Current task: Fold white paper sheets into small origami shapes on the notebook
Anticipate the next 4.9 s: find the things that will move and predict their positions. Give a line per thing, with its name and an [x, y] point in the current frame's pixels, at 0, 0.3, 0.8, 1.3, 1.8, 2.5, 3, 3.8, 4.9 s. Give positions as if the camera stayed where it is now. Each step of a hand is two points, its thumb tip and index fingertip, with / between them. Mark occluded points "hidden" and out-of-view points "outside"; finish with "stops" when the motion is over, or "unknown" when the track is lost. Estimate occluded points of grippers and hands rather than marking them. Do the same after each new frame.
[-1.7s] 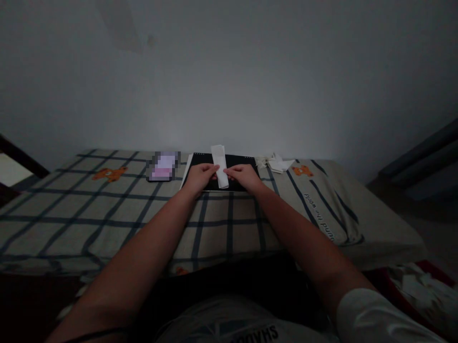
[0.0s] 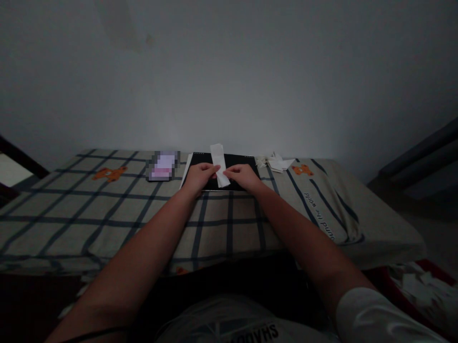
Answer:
white paper sheet: [220, 165] [222, 163] [219, 160] [219, 159] [221, 156] [223, 153] [223, 155] [222, 163] [222, 173]

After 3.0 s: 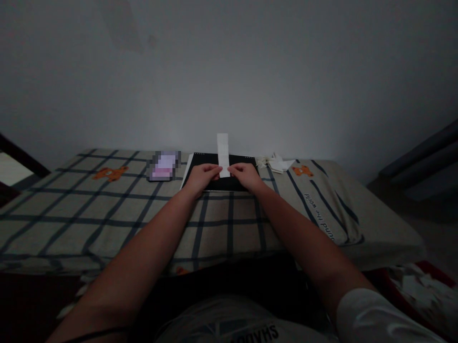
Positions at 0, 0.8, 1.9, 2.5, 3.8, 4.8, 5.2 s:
white paper sheet: [223, 155] [223, 163] [222, 173] [223, 177] [224, 182] [221, 172] [225, 170]
left hand: [223, 169]/[221, 169] [222, 168]/[221, 169] [222, 168]/[220, 171] [222, 168]/[220, 170] [214, 162]/[215, 166] [220, 164]/[218, 167] [223, 170]/[219, 164]

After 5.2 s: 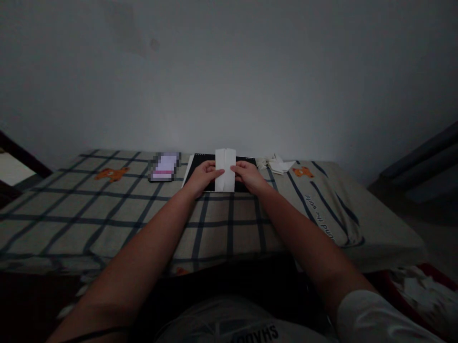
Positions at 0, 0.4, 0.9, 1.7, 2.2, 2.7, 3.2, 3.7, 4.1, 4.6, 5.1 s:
white paper sheet: [225, 171] [224, 167] [224, 164] [224, 159] [224, 160] [224, 165] [225, 171] [225, 168] [223, 171] [218, 168] [227, 172]
left hand: [224, 171]/[220, 165] [222, 170]/[218, 166] [218, 164]/[217, 165] [217, 164]/[215, 167] [220, 168]/[215, 158] [218, 165]/[217, 167] [220, 165]/[219, 166] [223, 170]/[219, 174] [222, 168]/[220, 169] [216, 163]/[215, 163] [222, 171]/[220, 173]

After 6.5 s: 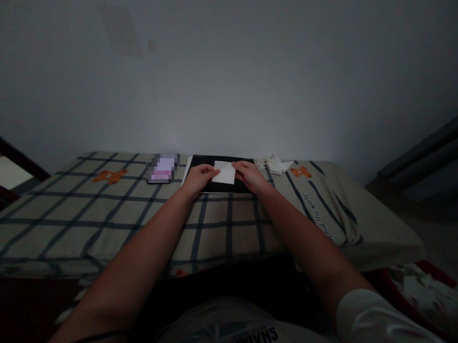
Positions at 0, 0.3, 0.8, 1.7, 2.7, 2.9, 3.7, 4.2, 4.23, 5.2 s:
white paper sheet: [225, 172] [221, 173] [218, 172] [222, 166] [223, 166] [224, 164] [224, 162] [225, 161] [225, 161] [221, 174]
left hand: [221, 172]/[217, 173] [218, 169]/[216, 169] [214, 165]/[213, 160] [219, 167]/[219, 168] [218, 169]/[217, 168] [219, 170]/[219, 167] [217, 167]/[216, 167] [218, 167]/[218, 166] [218, 167]/[219, 167] [217, 169]/[219, 171]
right hand: [233, 164]/[233, 167] [229, 172]/[229, 171] [227, 173]/[227, 173] [230, 168]/[231, 168] [230, 168]/[230, 167] [231, 167]/[231, 168] [229, 170]/[231, 170] [230, 168]/[233, 167] [230, 169]/[232, 167] [227, 177]/[222, 164]

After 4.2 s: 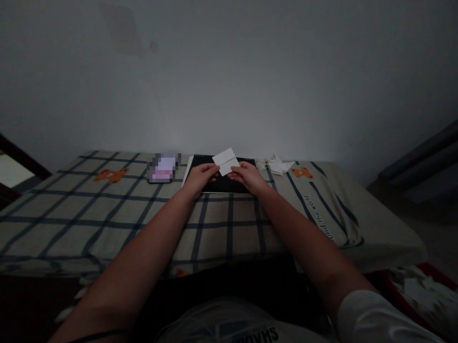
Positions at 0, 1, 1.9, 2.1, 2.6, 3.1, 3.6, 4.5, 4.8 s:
white paper sheet: [226, 161] [222, 174] [221, 175] [222, 177] [224, 178] [224, 180] [224, 179] [224, 184] [225, 184]
left hand: [219, 167]/[220, 167] [218, 169]/[219, 171] [219, 174]/[222, 168] [221, 175]/[223, 168] [223, 173]/[225, 168] [222, 176]/[225, 172] [223, 174]/[223, 172] [223, 177]/[222, 178] [223, 177]/[223, 178]
right hand: [231, 169]/[233, 167] [228, 177]/[223, 164] [226, 177]/[220, 172] [226, 177]/[223, 175] [229, 173]/[225, 172] [231, 170]/[228, 170] [231, 170]/[229, 171] [229, 174]/[228, 174] [229, 175]/[228, 175]

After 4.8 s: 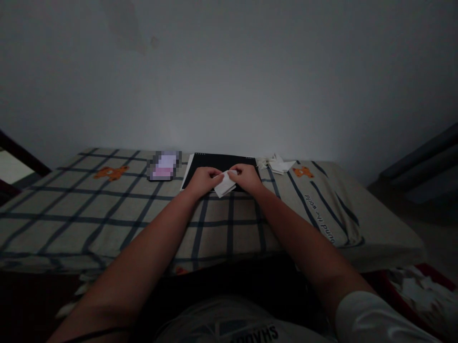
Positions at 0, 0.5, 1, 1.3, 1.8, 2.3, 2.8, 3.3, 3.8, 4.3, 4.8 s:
white paper sheet: [225, 183] [227, 182] [224, 184] [226, 183] [229, 181] [230, 179] [226, 167] [226, 166] [227, 165] [225, 161] [224, 162]
left hand: [224, 176]/[223, 177] [224, 175]/[226, 177] [223, 175]/[225, 177] [223, 175]/[226, 177] [221, 177]/[224, 177] [221, 178]/[226, 178] [219, 172]/[221, 166] [221, 173]/[224, 164] [223, 173]/[221, 158] [221, 171]/[217, 156] [219, 169]/[217, 156]
right hand: [230, 173]/[228, 174] [230, 172]/[230, 173] [228, 177]/[227, 177] [230, 177]/[228, 175] [233, 176]/[228, 171] [233, 171]/[231, 169] [234, 164]/[231, 161] [229, 173]/[228, 164] [229, 169]/[231, 170] [224, 172]/[225, 173] [223, 173]/[222, 173]

